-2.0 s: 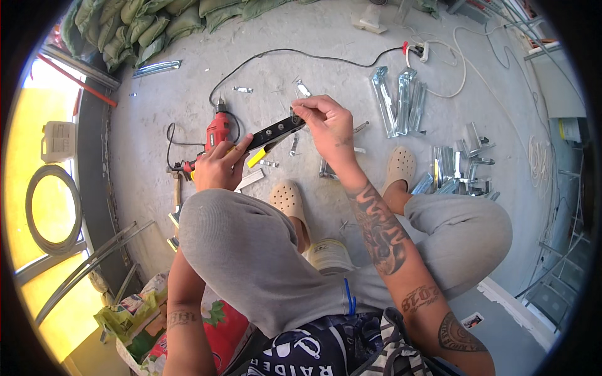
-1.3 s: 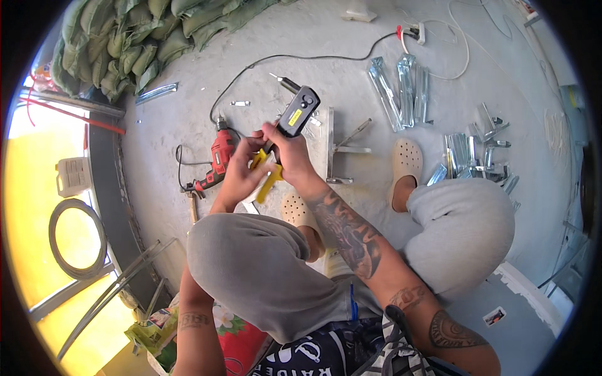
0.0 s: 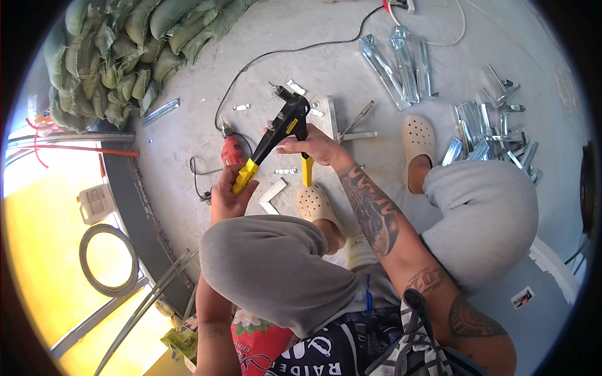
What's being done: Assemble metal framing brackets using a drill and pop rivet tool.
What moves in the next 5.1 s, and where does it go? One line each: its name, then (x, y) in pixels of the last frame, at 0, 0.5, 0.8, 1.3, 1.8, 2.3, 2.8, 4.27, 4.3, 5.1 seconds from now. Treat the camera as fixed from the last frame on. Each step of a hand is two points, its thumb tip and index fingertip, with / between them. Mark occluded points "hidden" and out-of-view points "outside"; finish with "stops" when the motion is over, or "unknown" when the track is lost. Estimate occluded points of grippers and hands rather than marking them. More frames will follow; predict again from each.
black and yellow pop rivet gun: (280, 133) (250, 109) (234, 107) (227, 101) (241, 116) (172, 222) (143, 276) (219, 201) (222, 193) (251, 150)
silver pop rivet: (272, 86) (215, 23) (195, 23) (174, 14) (182, 16) (70, 273) hidden hidden hidden hidden
left hand: (254, 183)/(244, 168) (229, 191)/(214, 162) (211, 197)/(194, 169) (190, 212)/(169, 190) (214, 226)/(190, 204) (70, 316)/(47, 227) (141, 251)/(143, 232) (236, 309)/(225, 271) (253, 302)/(244, 266) (275, 160)/(277, 162)
right hand: (284, 153)/(271, 129) (227, 143)/(225, 105) (255, 151)/(205, 98) (295, 146)/(234, 96) (235, 174)/(210, 134) (224, 244)/(160, 207) (198, 301)/(149, 259) (180, 230)/(179, 199) (185, 220)/(185, 194) (302, 155)/(302, 160)

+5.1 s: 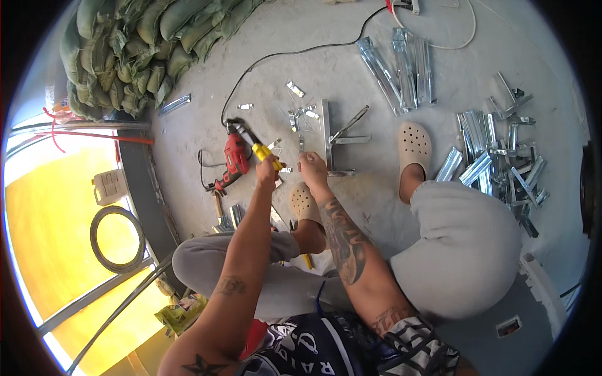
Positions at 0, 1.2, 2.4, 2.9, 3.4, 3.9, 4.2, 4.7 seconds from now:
black and yellow pop rivet gun: (254, 143) (180, 168) (187, 237) (186, 247) (186, 242) (201, 231) (214, 225) (228, 230)
silver pop rivet: hidden hidden (89, 242) (98, 255) (106, 235) (162, 163) hidden hidden
left hand: (276, 154)/(279, 156) (192, 234)/(195, 235) (80, 247)/(82, 232) (86, 267)/(78, 230) (91, 242)/(94, 222) (153, 160)/(157, 159) (215, 142)/(221, 143) (341, 206)/(343, 199)
right hand: (302, 152)/(302, 156) (205, 186)/(216, 183) (198, 236)/(200, 234) (193, 245)/(183, 237) (196, 240)/(187, 231) (207, 225)/(214, 225) (220, 220)/(235, 225) (231, 235)/(244, 233)

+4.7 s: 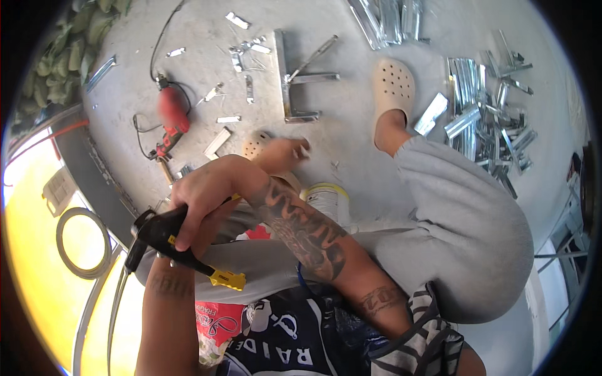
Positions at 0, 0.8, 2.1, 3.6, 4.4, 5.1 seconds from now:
black and yellow pop rivet gun: (174, 243) (176, 256) (147, 273) (223, 114) (255, 120) (253, 118)
left hand: (299, 158)/(300, 149) (309, 165)/(305, 156) unknown
right hand: (179, 252)/(194, 235) (180, 250)/(192, 234) (134, 268)/(139, 243) (195, 111)/(221, 95) (249, 108)/(258, 100) (237, 116)/(249, 114)

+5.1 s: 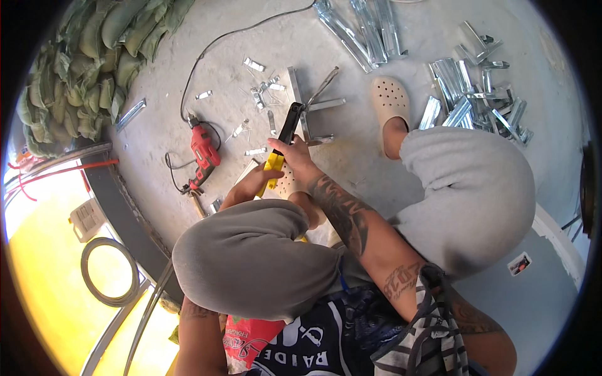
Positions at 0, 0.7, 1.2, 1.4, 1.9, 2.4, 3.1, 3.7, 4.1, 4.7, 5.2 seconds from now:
black and yellow pop rivet gun: (283, 143) (291, 135) (298, 132) (283, 133) (292, 123) (293, 126) (257, 125) (217, 180) (230, 192) (237, 186) (237, 186)
F-shaped metal framing bracket: (301, 105) (301, 105) (301, 105) (301, 105) (301, 105) (301, 105) (301, 105) (301, 105) (317, 95) (260, 71) (256, 93)
steel locking C-clamp pliers: (323, 86) (323, 86) (323, 86) (323, 86) (323, 86) (323, 86) (323, 86) (312, 90) (334, 87) (299, 86) (282, 109)
left hand: (283, 175)/(284, 171) (290, 161)/(283, 142) (294, 160)/(282, 145) (285, 162)/(279, 140) (296, 153)/(293, 162) (290, 161)/(281, 137) (255, 162)/(255, 164) (218, 206)/(219, 208) (254, 215)/(249, 221) (270, 173)/(268, 173) (299, 129)/(312, 138)
right hand: (270, 141)/(279, 141) (303, 121)/(285, 129) (307, 120)/(291, 127) (298, 117)/(283, 123) (291, 119)/(285, 125) (293, 116)/(282, 123) (248, 130)/(253, 127) (316, 88)/(317, 93) (353, 85)/(347, 76) (306, 80)/(317, 78) (292, 107)/(306, 102)

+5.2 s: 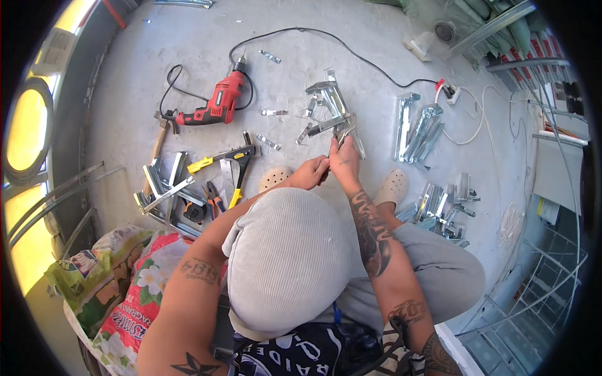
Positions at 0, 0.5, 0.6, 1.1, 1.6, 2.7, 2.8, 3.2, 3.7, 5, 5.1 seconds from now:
F-shaped metal framing bracket: (332, 105) (334, 123) (337, 135) (326, 133) (354, 82) (287, 210) (286, 215) (291, 215) (400, 133) (428, 101) (417, 102)
steel locking C-clamp pliers: (342, 136) (342, 151) (337, 162) (307, 175) (192, 30) (360, 236) (356, 236) (298, 339) (275, 292) (293, 311) (293, 311)
left hand: (330, 159)/(329, 171) (319, 167)/(320, 171) (321, 170)/(324, 175) (302, 170)/(311, 179) (225, 77)/(237, 58) (307, 259)/(320, 204) (308, 259)/(319, 208) (280, 330)/(261, 287) (265, 313)/(258, 289) (437, 141)/(457, 124) (424, 141)/(443, 125)
right hand: (336, 138)/(344, 142) (336, 152)/(343, 157) (329, 164)/(334, 166) (337, 161)/(344, 149) (374, 125)/(355, 113) (425, 254)/(424, 226) (385, 257)/(387, 225) (326, 261)/(322, 223) (434, 222)/(409, 191) (442, 161)/(440, 111) (430, 159)/(440, 108)

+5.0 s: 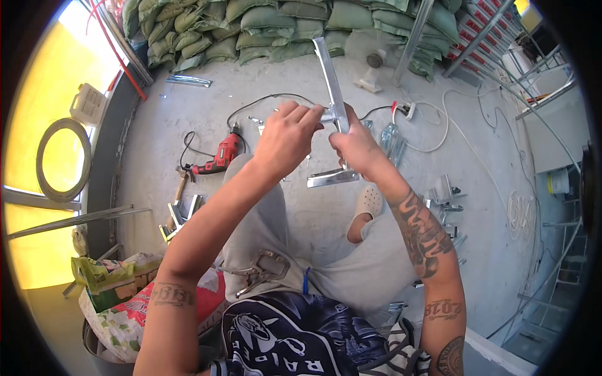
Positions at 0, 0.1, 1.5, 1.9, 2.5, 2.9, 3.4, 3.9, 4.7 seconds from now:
F-shaped metal framing bracket: (336, 113) (331, 117) (398, 196) (389, 192) (331, 147) (313, 156) (296, 129) (261, 123) (257, 127)
left hand: (319, 127)/(321, 111) (315, 131)/(316, 116) (355, 295)/(368, 229) (360, 294)/(372, 225) (309, 155)/(311, 139) (296, 168)/(298, 151) (293, 151)/(285, 135) (270, 160)/(266, 144) (253, 269)/(247, 247)
right hand: (331, 138)/(334, 113) (330, 142)/(336, 112) (426, 212)/(373, 174) (415, 186)/(369, 164) (337, 112)/(315, 132) (310, 122)/(303, 145) (273, 119)/(303, 128) (250, 139)/(277, 124) (248, 140)/(275, 126)

